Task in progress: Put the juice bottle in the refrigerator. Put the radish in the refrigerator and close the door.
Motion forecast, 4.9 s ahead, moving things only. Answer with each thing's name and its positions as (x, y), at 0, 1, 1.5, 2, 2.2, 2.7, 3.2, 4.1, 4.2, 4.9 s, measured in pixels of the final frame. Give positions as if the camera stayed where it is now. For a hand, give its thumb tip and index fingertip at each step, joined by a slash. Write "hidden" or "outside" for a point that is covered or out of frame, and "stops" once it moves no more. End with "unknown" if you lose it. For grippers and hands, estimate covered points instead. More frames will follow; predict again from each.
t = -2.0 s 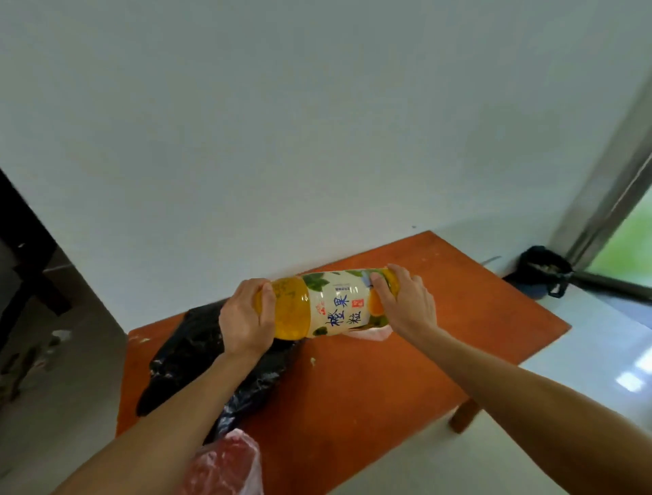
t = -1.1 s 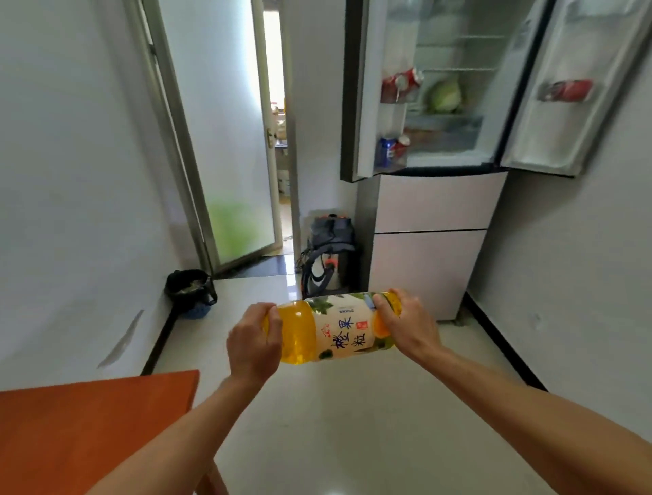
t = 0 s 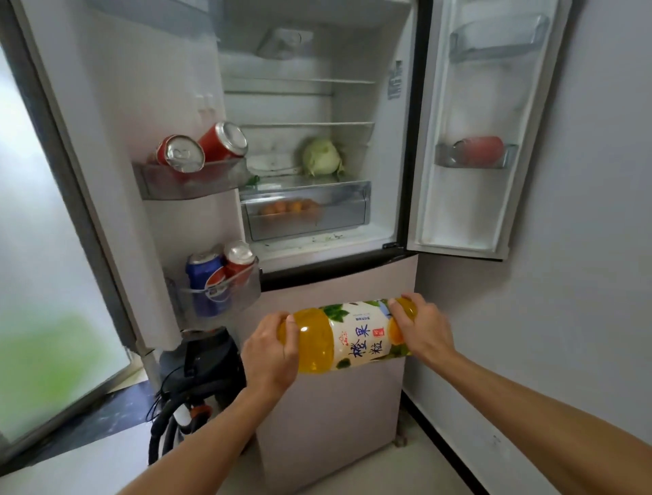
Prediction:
orange juice bottle: (348, 334) (305, 176) (294, 170) (291, 163) (287, 164) (289, 161) (306, 159) hidden hidden hidden
left hand: (292, 315)/(293, 317) (287, 169)/(279, 175) (300, 165)/(286, 162) (289, 162)/(276, 157) (286, 162)/(273, 158) (288, 162)/(275, 162) (300, 199)/(295, 199) outside unknown
right hand: (390, 296)/(400, 293) (311, 152)/(312, 155) (289, 153)/(287, 161) (292, 155)/(286, 155) (289, 153)/(281, 155) (298, 157)/(298, 166) (311, 180)/(308, 178) outside outside unknown

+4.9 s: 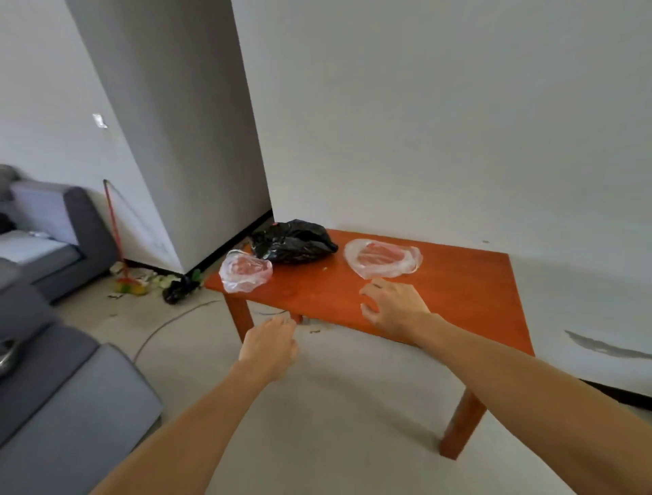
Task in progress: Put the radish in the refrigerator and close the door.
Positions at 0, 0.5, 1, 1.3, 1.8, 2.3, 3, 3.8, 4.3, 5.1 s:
white radish: hidden hidden hidden hidden (295, 221) (295, 221) (295, 221) (299, 224) (304, 194) (361, 215)
black plastic bag: (292, 242) (292, 242) (292, 242) (292, 245) (291, 259) (294, 255) (290, 257) (293, 251) (290, 245) (286, 213)
left hand: (296, 334)/(294, 328) (236, 266)/(238, 263) (260, 228)/(260, 229) (280, 227)/(281, 229) (275, 235)/(279, 223) (285, 238)/(286, 232) (291, 225)/(287, 237) (277, 229)/(278, 234) (278, 225)/(278, 228) (361, 232)/(370, 230)
right hand: (362, 302)/(360, 291) (281, 248)/(282, 243) (297, 218)/(298, 217) (301, 228)/(303, 228) (298, 222)/(301, 218) (318, 226)/(322, 232) (318, 240)/(333, 237) (301, 240)/(304, 231) (307, 210)/(317, 200) (368, 244)/(391, 225)

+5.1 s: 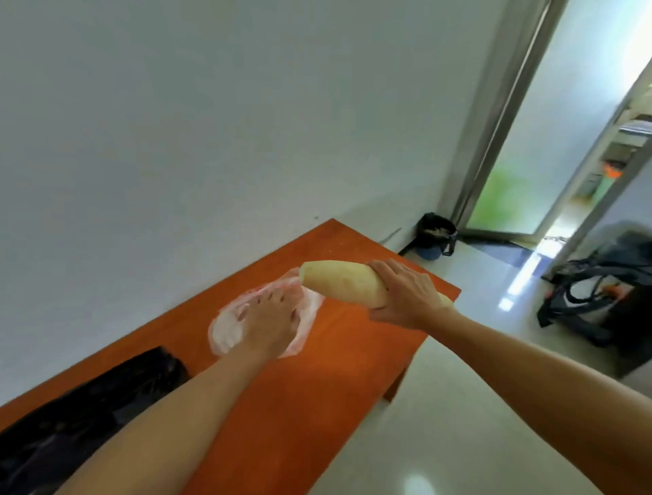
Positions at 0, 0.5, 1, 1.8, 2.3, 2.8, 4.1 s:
white radish: (372, 287) outside outside outside outside outside outside
left hand: (303, 306)/(300, 292) (543, 266)/(537, 258) outside outside outside outside outside
right hand: (372, 316)/(370, 266) (614, 304)/(634, 264) outside outside outside outside outside

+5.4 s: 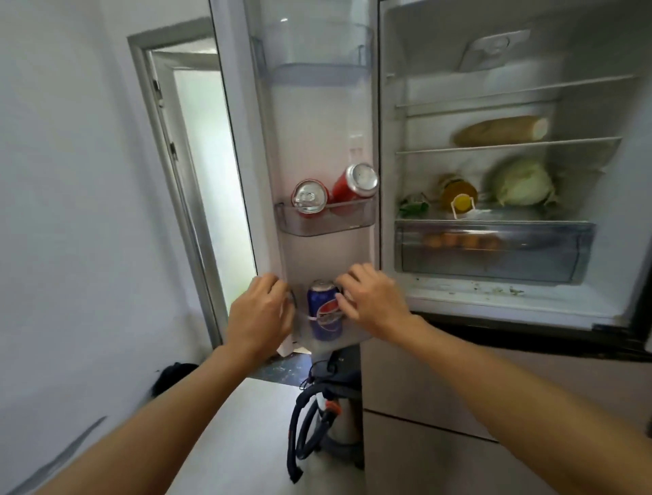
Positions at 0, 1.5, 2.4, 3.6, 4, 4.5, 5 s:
left refrigerator door: (306, 173) (427, 162) (429, 168) outside stops
right refrigerator door: outside outside outside outside outside outside (647, 168)
left hand: (290, 302)/(286, 296) (427, 237)/(419, 216) (443, 230)/(440, 202) outside outside (638, 224)/(622, 190) (546, 216)/(530, 195)
right hand: (339, 296)/(343, 288) (483, 253)/(494, 218) (479, 238)/(484, 209) outside outside outside (613, 286)/(639, 244)

